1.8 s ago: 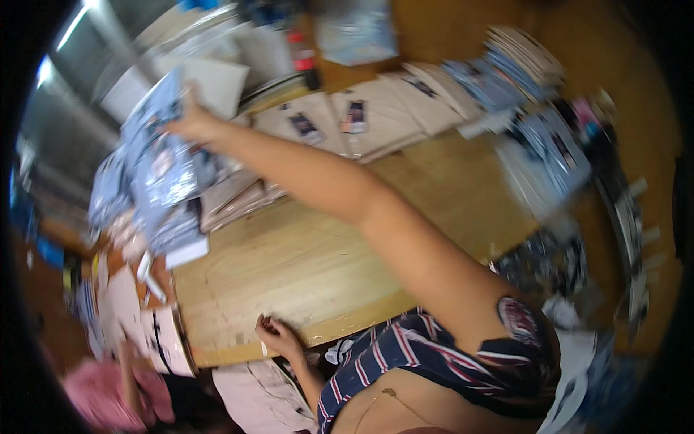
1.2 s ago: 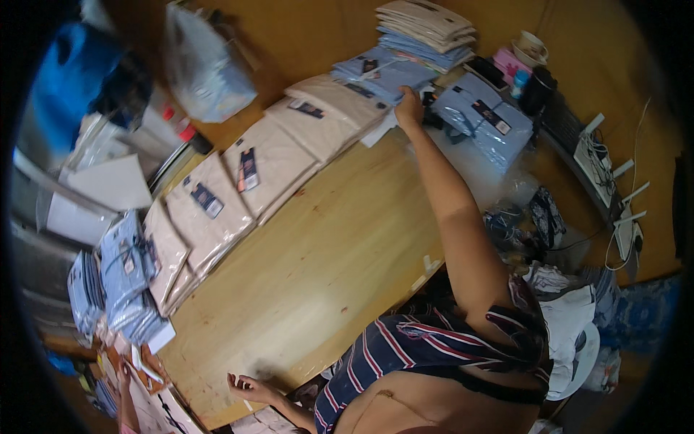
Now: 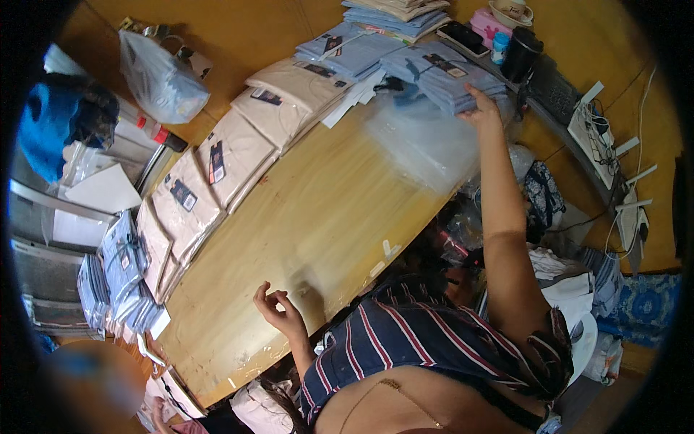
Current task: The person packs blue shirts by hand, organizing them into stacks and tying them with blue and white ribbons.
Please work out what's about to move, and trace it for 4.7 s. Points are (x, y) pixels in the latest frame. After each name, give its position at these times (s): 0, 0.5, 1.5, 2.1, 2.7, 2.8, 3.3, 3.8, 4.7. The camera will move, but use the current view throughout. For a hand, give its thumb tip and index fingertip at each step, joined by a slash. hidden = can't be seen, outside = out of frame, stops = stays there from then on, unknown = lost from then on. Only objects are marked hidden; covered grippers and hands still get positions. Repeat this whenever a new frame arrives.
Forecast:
stack of bagged blue shirts: (445, 76) (442, 63) (337, 218) (269, 280) (269, 280) (269, 280) (277, 277) (278, 278) (282, 284)
blue ribbon: (432, 74) (402, 106) (309, 216) (244, 296) (318, 236) (315, 235) (319, 216) stops
bagged blue shirt: hidden hidden hidden (265, 280) (265, 280) (265, 280) (274, 276) (326, 212) (263, 244)
bagged blue shirt: hidden hidden hidden hidden hidden hidden hidden (279, 274) (261, 299)
left hand: (277, 293)/(266, 286) (270, 328)/(259, 321) (303, 252)/(283, 239) (234, 296)/(232, 296) (232, 313)/(231, 312) (244, 310)/(243, 306) (267, 307)/(260, 299) (275, 307)/(261, 308) (246, 314)/(252, 309)
right hand: (462, 83)/(468, 86) (438, 48)/(455, 64) (383, 271)/(390, 231) (249, 294)/(245, 289) (321, 184)/(332, 174) (324, 203)/(335, 189) (296, 246)/(300, 222) (356, 159)/(346, 139) (276, 186)/(271, 155)

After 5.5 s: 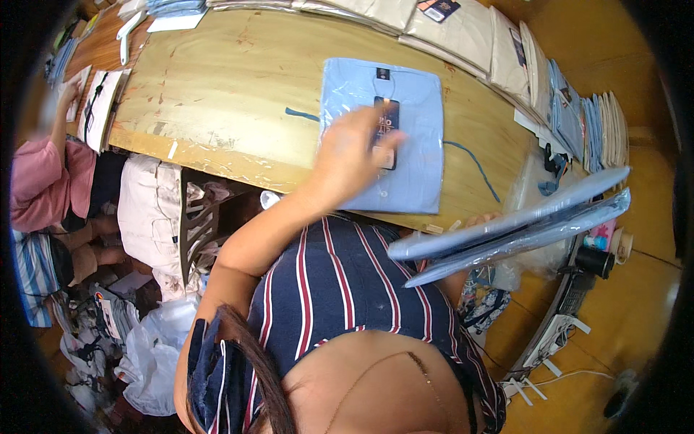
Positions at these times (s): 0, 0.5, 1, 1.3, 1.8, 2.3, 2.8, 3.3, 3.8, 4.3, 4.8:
stack of bagged blue shirts: (385, 139) (385, 139) (385, 139) (385, 139) (385, 139) (356, 156) (362, 163) (366, 145) (383, 145) stops
blue shirt bundle with white ribbon: (565, 109) (565, 109) (565, 109) (565, 109) (565, 109) (565, 109) (565, 109) (565, 109) (571, 112) (588, 162) (562, 187)
bagged blue shirt: (510, 215) (569, 263) (560, 240) (561, 237) (519, 181) (445, 152) (402, 91) (364, 143) (385, 145) stops
bagged blue shirt: (520, 241) (559, 206) (544, 200) (543, 190) (447, 148) (354, 152) (347, 162) hidden hidden hidden hidden
bagged blue shirt: (383, 136) (371, 134) (164, 162) (303, 124) (365, 142) hidden hidden hidden hidden hidden hidden
left hand: (398, 150)/(384, 114) (315, 125)/(299, 125) (119, 167)/(112, 190) (173, 142)/(177, 156) (341, 113)/(348, 105) (339, 135)/(330, 112) (312, 120)/(302, 96) (307, 157)/(308, 95) (332, 146)/(317, 95) (547, 140)/(532, 125) (526, 147)/(530, 149)
right hand: (479, 203)/(475, 185) (483, 192)/(478, 176) (481, 190)/(476, 172) (473, 185)/(469, 168) (466, 173)/(464, 156) (503, 168)/(508, 160) (396, 109)/(376, 78) (450, 177)/(453, 160) (561, 129)/(562, 113) (590, 164)/(593, 150) (581, 242)/(583, 225)

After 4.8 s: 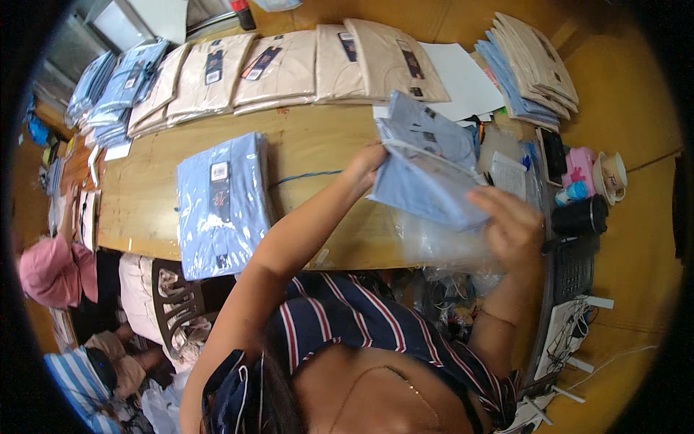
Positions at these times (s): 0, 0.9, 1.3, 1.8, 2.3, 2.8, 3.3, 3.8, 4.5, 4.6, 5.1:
blue ribbon: (304, 176) (304, 176) (304, 176) (304, 176) (304, 176) (304, 176) (295, 173) (122, 219) (162, 207) (168, 206) (165, 211)
blue shirt bundle with white ribbon: (428, 163) (403, 197) (403, 196) (409, 189) (406, 179) stops
bagged blue shirt: hidden (414, 135) (413, 139) (496, 91) (388, 125) (230, 200) (229, 200) (229, 200) (229, 200) (228, 199) (217, 199)
left hand: (401, 141)/(410, 141) (372, 149)/(364, 130) (371, 158)/(373, 140) (380, 167)/(384, 157) (186, 188)/(178, 173) (205, 229)/(193, 202) (188, 208)/(184, 197) (93, 226)/(96, 225) (162, 217)/(167, 216) (176, 217)/(183, 215) (173, 216)/(177, 215)
right hand: (492, 220)/(474, 196) (426, 234)/(419, 204) (419, 136)/(421, 128) (543, 73)/(544, 72) unknown

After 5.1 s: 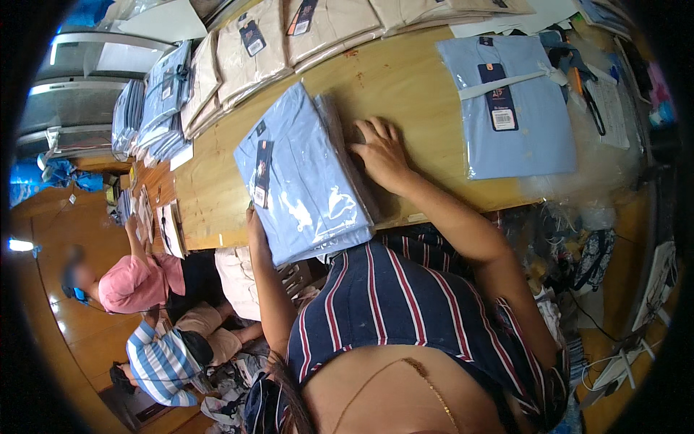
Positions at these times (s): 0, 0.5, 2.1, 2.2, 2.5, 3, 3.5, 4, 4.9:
stack of bagged blue shirts: (306, 177) (292, 179) (299, 174) (299, 174) (299, 174) (299, 174) (298, 174) (248, 132) (305, 186)
blue ribbon: (248, 208) (247, 213) (337, 124) (338, 126) (351, 130) (215, 206) (237, 191) (274, 174) (355, 143)
bagged blue shirt: (301, 176) (282, 180) (295, 172) (295, 172) (295, 172) (295, 172) (295, 173) (262, 154) (304, 186)
left hand: (258, 208)/(262, 206) (262, 209)/(264, 209) (251, 196)/(249, 195) (253, 195)/(251, 194) (239, 192)/(240, 190) (192, 207)/(203, 208) (266, 190)/(247, 189) (250, 198)/(223, 185) (271, 191)/(267, 189)
right hand: (362, 158)/(350, 151) (308, 166)/(300, 160) (342, 134)/(338, 126) (342, 136)/(339, 127) (360, 125)/(360, 120) (355, 107)/(362, 108) (313, 123)/(324, 132) (313, 138)/(317, 83) (343, 163)/(352, 145)

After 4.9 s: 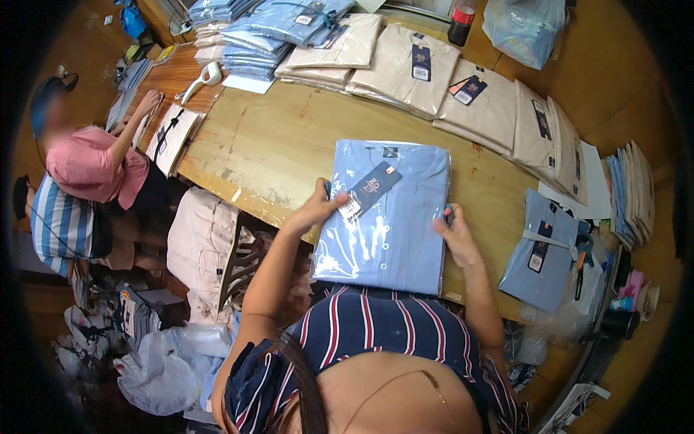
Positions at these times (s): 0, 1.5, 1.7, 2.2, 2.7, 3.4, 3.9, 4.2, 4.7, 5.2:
blue ribbon: (447, 214) (460, 198) (379, 209) (381, 215) (451, 238) (452, 225) (437, 231) (403, 202) (367, 201) (346, 175)
left hand: (346, 194)/(331, 185) (433, 180)/(436, 173) (460, 221)/(459, 216) (452, 227)/(449, 220) (448, 237)/(441, 232) (434, 247)/(440, 244) (423, 227)/(428, 228) (350, 177)/(349, 176) (293, 194)/(303, 197) (300, 149)/(296, 151)
right hand: (433, 222)/(444, 213) (444, 203)/(455, 195) (440, 214)/(446, 205) (464, 218)/(467, 215) (448, 261)/(459, 252) (450, 235)/(448, 225) (450, 240)/(451, 242) (464, 187)/(450, 205) (407, 173)/(414, 195) (356, 192)/(372, 191)

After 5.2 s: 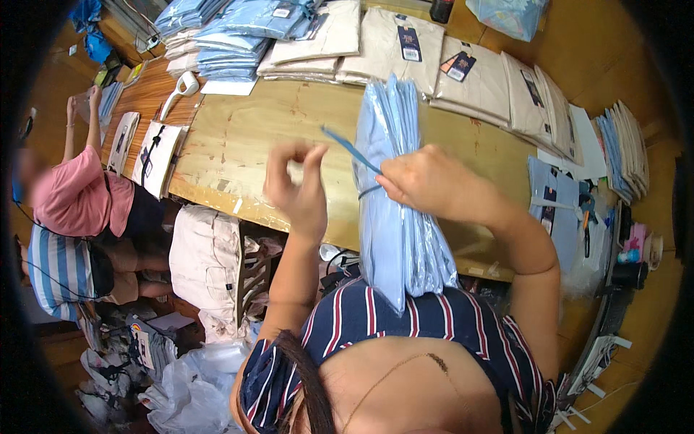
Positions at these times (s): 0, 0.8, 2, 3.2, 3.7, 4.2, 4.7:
stack of bagged blue shirts: (401, 195) (383, 191) (379, 189) (373, 180) (393, 183) (424, 170) (428, 166)
blue ribbon: (369, 168) (372, 179) (391, 167) (369, 154) (395, 162) (435, 159) hidden
left hand: (313, 147)/(310, 150) (351, 173)/(352, 172) (380, 159)/(373, 158) (357, 182)/(350, 189) (375, 188)/(365, 189) (401, 160)/(377, 147) (383, 210)/(322, 101)
right hand: (382, 185)/(396, 181) (406, 165)/(403, 179) (417, 173)/(420, 169) (384, 147)/(379, 141) (431, 142)/(430, 137) (471, 156)/(469, 150) (532, 166)/(528, 121)

